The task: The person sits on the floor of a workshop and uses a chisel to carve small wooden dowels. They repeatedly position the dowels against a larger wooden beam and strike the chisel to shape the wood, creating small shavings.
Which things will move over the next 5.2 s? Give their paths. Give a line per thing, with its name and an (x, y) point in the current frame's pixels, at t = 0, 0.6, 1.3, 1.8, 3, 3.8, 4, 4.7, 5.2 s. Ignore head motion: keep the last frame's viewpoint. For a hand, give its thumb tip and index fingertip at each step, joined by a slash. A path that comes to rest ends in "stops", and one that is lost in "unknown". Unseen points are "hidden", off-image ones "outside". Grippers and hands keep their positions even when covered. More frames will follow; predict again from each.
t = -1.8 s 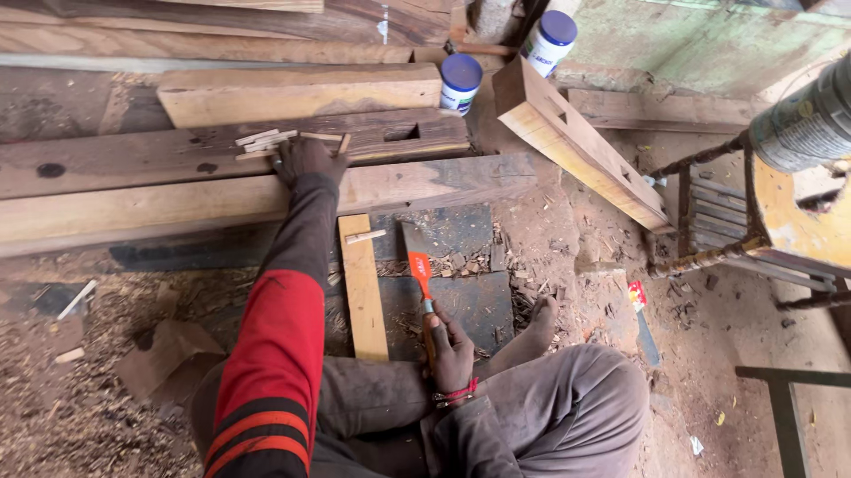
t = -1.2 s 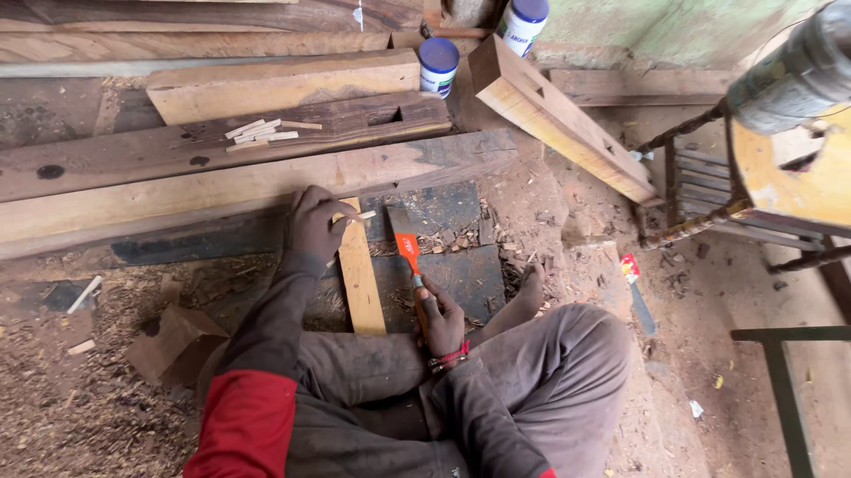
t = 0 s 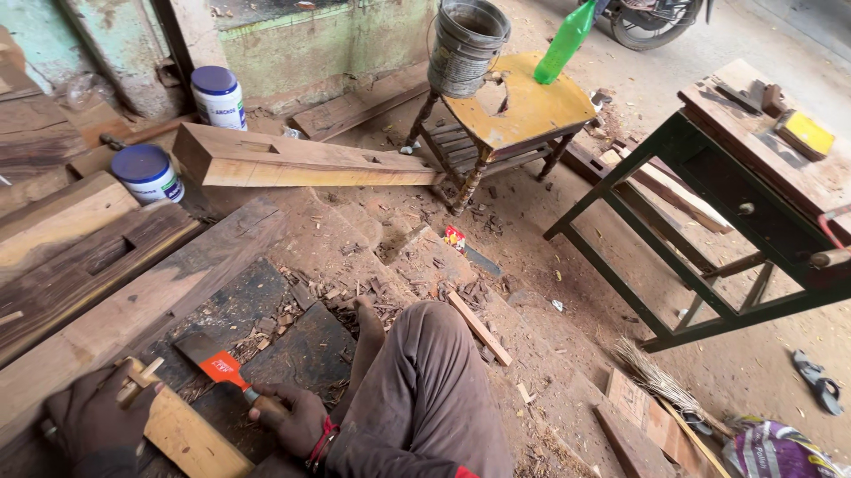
wide chisel with orange blade and wooden handle: (237, 381) (230, 393) (234, 386) (224, 406) (211, 423) (198, 403) (212, 418) (185, 400) (210, 416)
thin brown wooden dowel: (137, 380) (145, 369) (152, 360) (154, 363) (152, 358) (147, 354) (155, 358) (142, 352) (156, 360)
left hand: (157, 387)/(128, 370) (163, 383)/(120, 363) (171, 375)/(107, 376) (178, 375)/(108, 382) (177, 378)/(122, 390) (174, 375)/(117, 385) (171, 376)/(113, 386) (172, 366)/(111, 383) (175, 372)/(112, 388)
right hand: (254, 413)/(256, 386) (254, 423)/(249, 411) (252, 427)/(252, 393) (250, 442)/(246, 405) (244, 451)/(242, 421) (235, 430)/(233, 406) (236, 436)/(232, 410) (213, 431)/(212, 404) (235, 441)/(232, 411)

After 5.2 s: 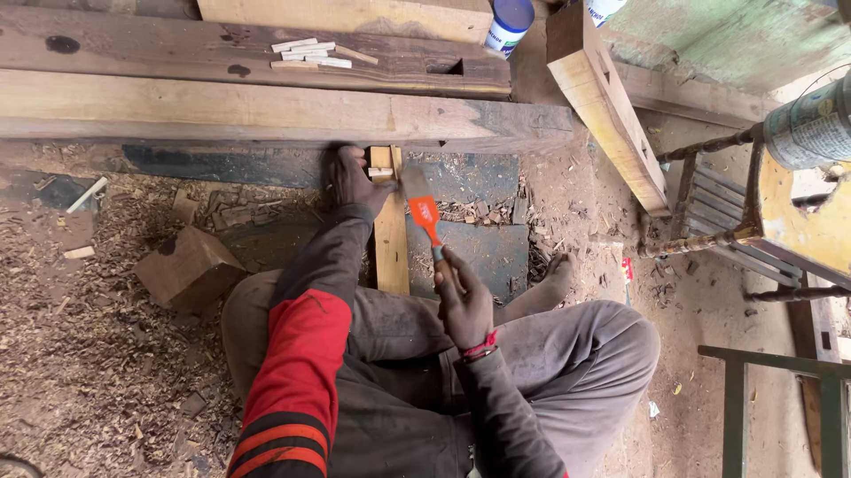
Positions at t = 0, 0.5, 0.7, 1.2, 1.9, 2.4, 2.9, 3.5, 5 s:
wide chisel with orange blade and wooden handle: (433, 239) (428, 245) (426, 244) (424, 236) (431, 213) (460, 234) (454, 233) (450, 236) (421, 246)
left hand: (397, 182)/(361, 155) (392, 177)/(362, 151) (392, 173)/(361, 148) (394, 162)/(358, 139) (397, 175)/(356, 146) (390, 172)/(387, 166) (399, 180)/(396, 173) (403, 186)/(396, 157) (388, 173)/(359, 151)
right hand: (439, 271)/(444, 248) (433, 279)/(438, 255) (432, 275)/(437, 252) (429, 270)/(433, 248) (451, 249)/(443, 231) (466, 266)/(469, 245) (459, 264)/(462, 245) (455, 271)/(458, 249) (426, 278)/(427, 257)

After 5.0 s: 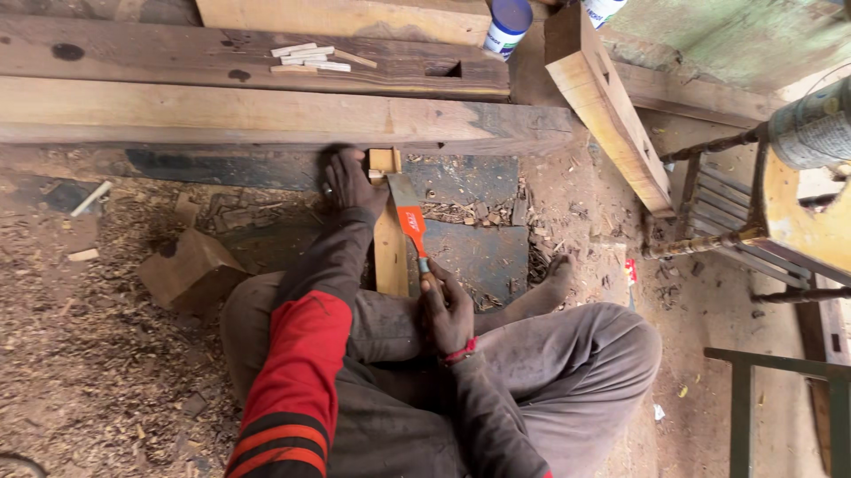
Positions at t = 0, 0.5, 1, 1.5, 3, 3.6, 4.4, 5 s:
wide chisel with orange blade and wooden handle: (420, 250) (421, 241) (414, 219) (469, 233) (424, 250) (415, 221) (462, 238) (445, 240)
thin brown wooden dowel: (396, 161) (396, 155) (388, 144) (398, 164) hidden hidden (388, 172) (401, 166)
left hand: (389, 178)/(360, 156) (391, 176)/(357, 154) (387, 182)/(355, 157) (398, 180)/(396, 172) (393, 181)/(361, 157) (385, 181)/(355, 156) (388, 173)/(385, 170) (398, 187)/(395, 168)
right hand: (425, 282)/(426, 261) (426, 277)/(429, 257) (416, 252)/(421, 232) (474, 271)/(475, 248) (428, 279)/(432, 258) (418, 249)/(422, 230) (470, 272)/(469, 248) (452, 276)/(454, 252)

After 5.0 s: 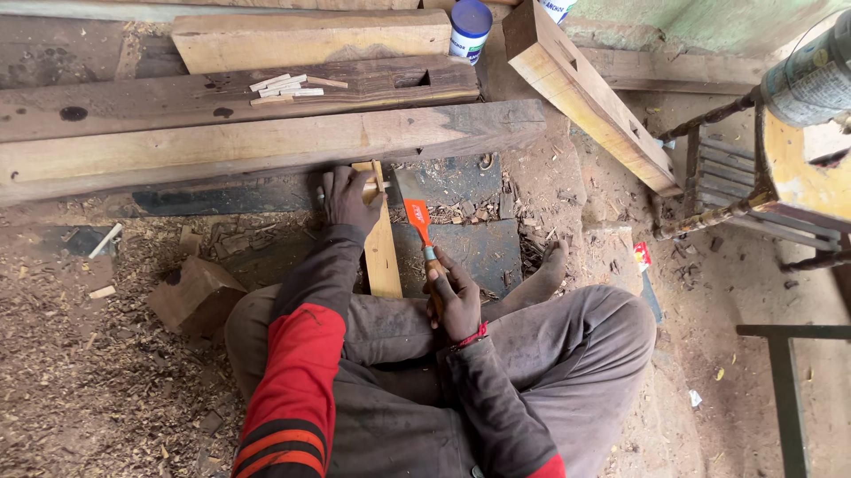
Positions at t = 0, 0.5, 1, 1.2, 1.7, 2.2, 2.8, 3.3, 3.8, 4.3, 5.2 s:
wide chisel with orange blade and wooden handle: (425, 239) (417, 245) (404, 248) (387, 222) (455, 228) (488, 233) (476, 226) (467, 226) (466, 231) (462, 230) (453, 230)
thin brown wooden dowel: (378, 175) (377, 175) (373, 173) (372, 173) (369, 172) (444, 193) stops
thin brown wooden dowel: (327, 82) (327, 82) (327, 82) (327, 82) (327, 82) (327, 82) (344, 82) (368, 105) (380, 177) stops
left hand: (381, 197)/(375, 179) (380, 197)/(350, 163) (375, 191)/(330, 171) (372, 194)/(329, 172) (382, 192)/(358, 178) (440, 199)/(442, 188) (338, 86)/(346, 77) (379, 150)/(381, 126) (391, 199)/(391, 195) (380, 192)/(381, 190) (387, 193)/(371, 195)
right hand: (435, 272)/(437, 250) (427, 278)/(428, 255) (412, 276)/(415, 253) (396, 253)/(399, 233) (468, 265)/(463, 240) (489, 268)/(493, 246) (476, 258)/(482, 240) (468, 258)/(472, 238) (467, 262)/(471, 242) (464, 261)/(468, 241) (457, 261)/(461, 241)

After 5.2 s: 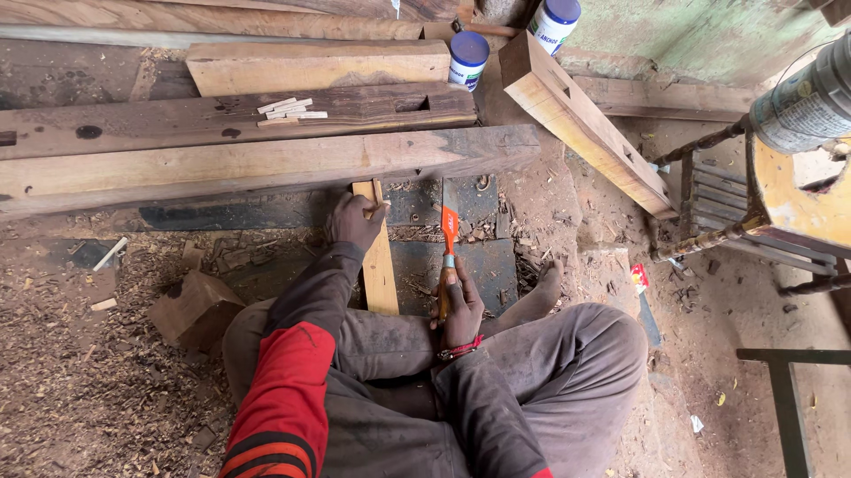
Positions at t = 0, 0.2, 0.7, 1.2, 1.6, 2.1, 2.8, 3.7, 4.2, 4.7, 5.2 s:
wide chisel with orange blade and wooden handle: (449, 247) (449, 247) (450, 249) (448, 248) (447, 249) (446, 248) (439, 250) (398, 271) (392, 267) (397, 266) (395, 258)
left hand: (387, 210)/(371, 213) (380, 206)/(368, 212) (378, 208)/(366, 213) (379, 208)/(367, 213) (384, 216)/(363, 215) (377, 215)/(363, 211) (381, 215)/(367, 212) (365, 214)/(361, 210) (368, 214)/(359, 213) (363, 206)/(359, 206) (366, 206)/(358, 206)
right hand: (453, 277)/(458, 257) (453, 277)/(458, 257) (453, 278)/(458, 258) (452, 278)/(457, 258) (452, 278)/(456, 258) (450, 277)/(455, 258) (443, 279)/(449, 258) (409, 302)/(410, 279) (401, 293)/(401, 273) (405, 294)/(409, 275) (408, 291)/(413, 273)

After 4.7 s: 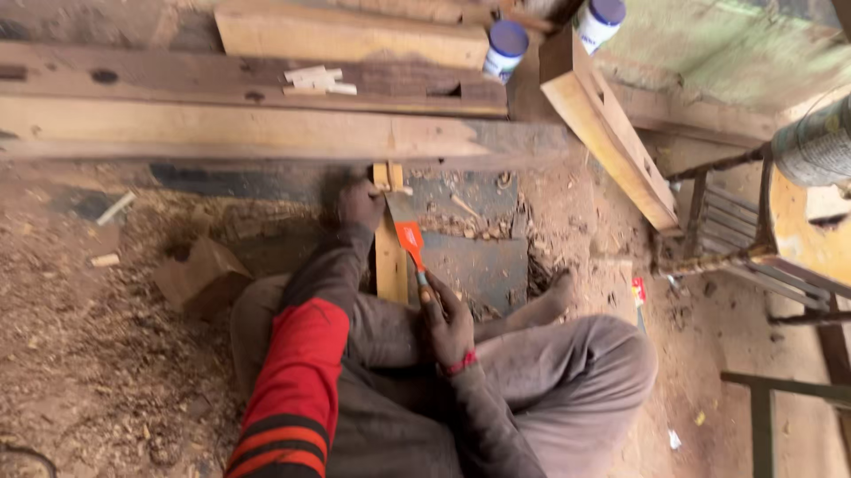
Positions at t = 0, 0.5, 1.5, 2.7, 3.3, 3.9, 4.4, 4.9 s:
wide chisel with orange blade and wooden handle: (418, 262) (416, 252) (413, 243) (412, 241) (477, 240) (454, 243) (442, 251) (424, 262)
left hand: (380, 193)/(376, 193) (384, 194)/(375, 192) (385, 196)/(376, 194) (381, 199)/(371, 196) (392, 193)/(391, 185) (396, 199)/(395, 191) (403, 197)/(377, 196) (397, 195)/(379, 197)
right hand: (424, 291)/(428, 271) (427, 288)/(431, 269) (426, 282)/(430, 264) (420, 265)/(421, 246) (486, 272)/(484, 249) (462, 272)/(460, 253) (439, 286)/(449, 261) (431, 296)/(438, 272)

